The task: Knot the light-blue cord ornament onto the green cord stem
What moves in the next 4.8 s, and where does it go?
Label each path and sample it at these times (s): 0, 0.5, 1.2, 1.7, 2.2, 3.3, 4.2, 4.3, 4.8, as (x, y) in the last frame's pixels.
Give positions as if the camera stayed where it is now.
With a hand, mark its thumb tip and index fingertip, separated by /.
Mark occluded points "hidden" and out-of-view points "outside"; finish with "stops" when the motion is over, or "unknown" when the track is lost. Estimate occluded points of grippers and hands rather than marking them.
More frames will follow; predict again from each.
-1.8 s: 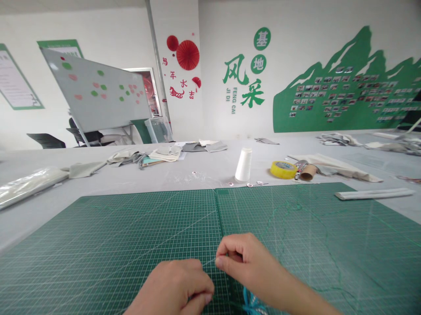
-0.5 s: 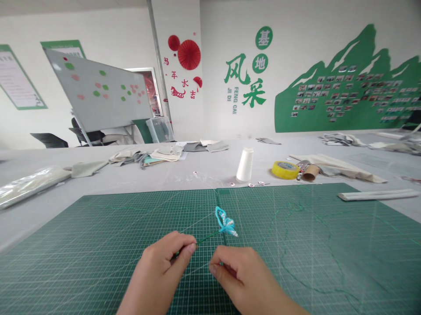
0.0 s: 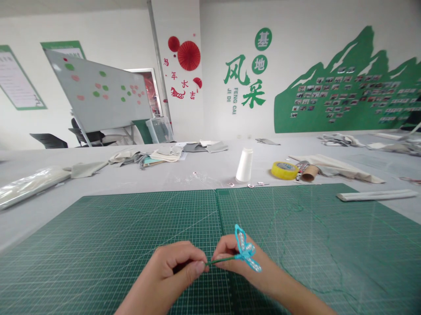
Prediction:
light-blue cord ornament with green cord stem: (245, 252) (259, 303) (241, 258) (231, 235) (231, 228) (267, 302) (243, 259) (241, 255) (232, 238)
left hand: (204, 261)/(206, 278) (210, 289)/outside (198, 272)/(198, 294) (194, 251)/(200, 256) (194, 248)/(199, 254) (214, 290)/(209, 313) (203, 274)/(203, 296) (202, 270)/(202, 292) (197, 253)/(202, 260)
right hand: (213, 262)/(219, 268) (216, 266)/(220, 273) (219, 265)/(222, 282) (220, 275)/(226, 295) (214, 262)/(219, 281) (218, 269)/(221, 274) (222, 267)/(227, 283) (220, 269)/(225, 288) (223, 273)/(227, 293)

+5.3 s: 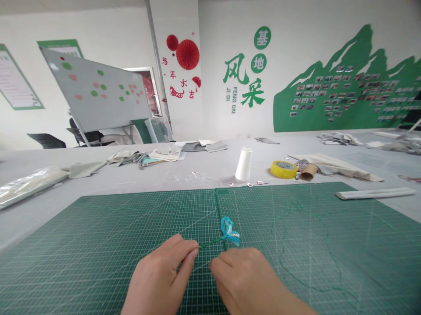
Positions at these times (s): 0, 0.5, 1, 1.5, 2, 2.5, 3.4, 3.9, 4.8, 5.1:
light-blue cord ornament with green cord stem: (229, 233) (230, 231) (267, 302) (260, 306) (242, 263) (229, 233) (236, 235) (256, 269) (267, 305) (260, 306)
left hand: (193, 250)/(197, 260) (196, 248)/(200, 259) (210, 296)/outside (207, 291)/(204, 314) (197, 273)/(199, 294) (194, 251)/(198, 262) (200, 255)/(202, 270) (207, 272)/(211, 290) (206, 310)/outside (203, 301)/outside
right hand: (223, 275)/(220, 286) (214, 259)/(211, 275) (211, 272)/(212, 280) (216, 263)/(218, 275) (220, 264)/(225, 284) (217, 276)/(223, 296) (213, 258)/(206, 271) (211, 271)/(210, 280) (216, 279)/(219, 283) (216, 275)/(219, 282)

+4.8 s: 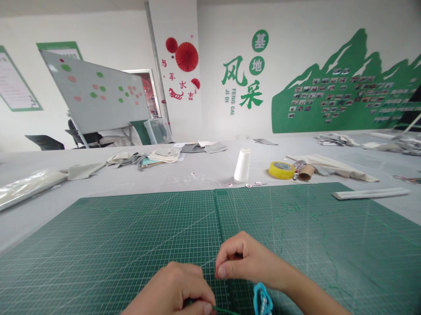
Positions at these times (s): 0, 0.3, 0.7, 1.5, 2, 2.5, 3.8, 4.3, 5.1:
light-blue cord ornament with green cord stem: (262, 302) (256, 303) (250, 307) (225, 232) (223, 221) (231, 229) (246, 255) (250, 261) (258, 297)
left hand: (204, 308)/outside (201, 300)/outside (197, 287)/(199, 308) (191, 250)/(196, 262) (194, 246)/(197, 255) (196, 251)/(200, 263) (201, 262)/(208, 275) (203, 265)/(210, 276) (206, 286)/(205, 306)
right hand: (214, 278)/(216, 282) (214, 274)/(217, 281) (213, 267)/(216, 282) (215, 273)/(214, 287) (213, 266)/(210, 282) (212, 256)/(208, 270) (213, 254)/(215, 269) (211, 255)/(214, 270) (215, 255)/(219, 262)

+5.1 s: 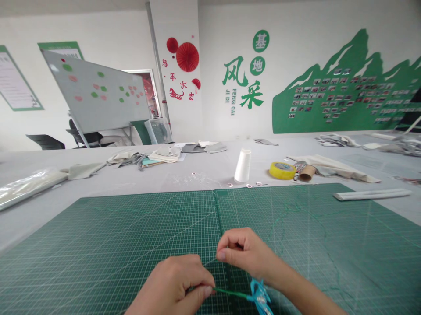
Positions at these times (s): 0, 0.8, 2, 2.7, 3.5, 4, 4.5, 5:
light-blue cord ornament with green cord stem: (259, 297) (232, 217) (269, 273) (256, 239) (244, 207) (244, 205) (252, 208) (279, 268)
left hand: (207, 286)/(206, 306) (202, 238)/(206, 251) (223, 251)/(218, 270) (210, 246)/(212, 258) (208, 221)/(213, 228) (209, 222)/(213, 230) (215, 223)/(218, 234) (222, 255)/(228, 274)
right hand: (216, 255)/(220, 262) (220, 254)/(218, 267) (230, 239)/(234, 246) (234, 230)/(233, 241) (233, 238)/(224, 244) (234, 240)/(224, 245) (227, 231)/(223, 241) (225, 235)/(226, 242)

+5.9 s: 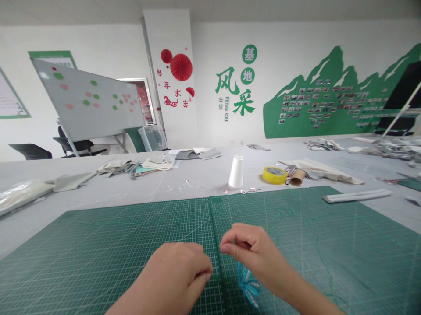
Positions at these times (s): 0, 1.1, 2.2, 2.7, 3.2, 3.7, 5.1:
light-blue cord ornament with green cord stem: (248, 285) (229, 212) (269, 300) (252, 297) (233, 232) (234, 214) (250, 296)
left hand: (199, 270)/(199, 292) (197, 229)/(200, 242) (212, 290)/(208, 314) (204, 282)/(198, 306) (200, 247)/(198, 266) (202, 232)/(203, 245) (201, 280)/(205, 296)
right hand: (220, 242)/(224, 255) (221, 254)/(216, 264) (214, 257)/(215, 263) (219, 253)/(222, 267) (220, 257)/(220, 271) (219, 255)/(215, 270) (219, 256)/(222, 266)

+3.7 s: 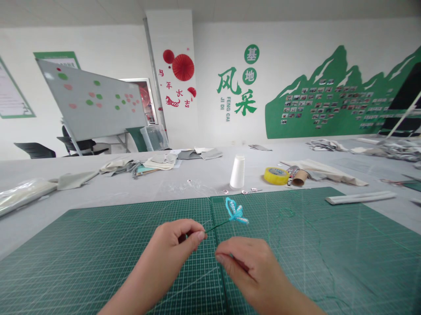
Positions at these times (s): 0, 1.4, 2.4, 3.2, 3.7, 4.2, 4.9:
light-blue cord ornament with green cord stem: (236, 214) (252, 296) (234, 215) (261, 244) (271, 303) (256, 301) (237, 226)
left hand: (204, 232)/(204, 244) (202, 279)/(206, 295) (199, 231)/(199, 242) (210, 251)/(209, 263) (208, 287)/(214, 313) (205, 283)/(205, 305) (199, 237)/(202, 248)
right hand: (221, 254)/(217, 269) (221, 255)/(223, 265) (223, 258)/(217, 270) (219, 247)/(219, 258) (216, 260)/(216, 268) (221, 256)/(223, 270) (226, 256)/(217, 267)

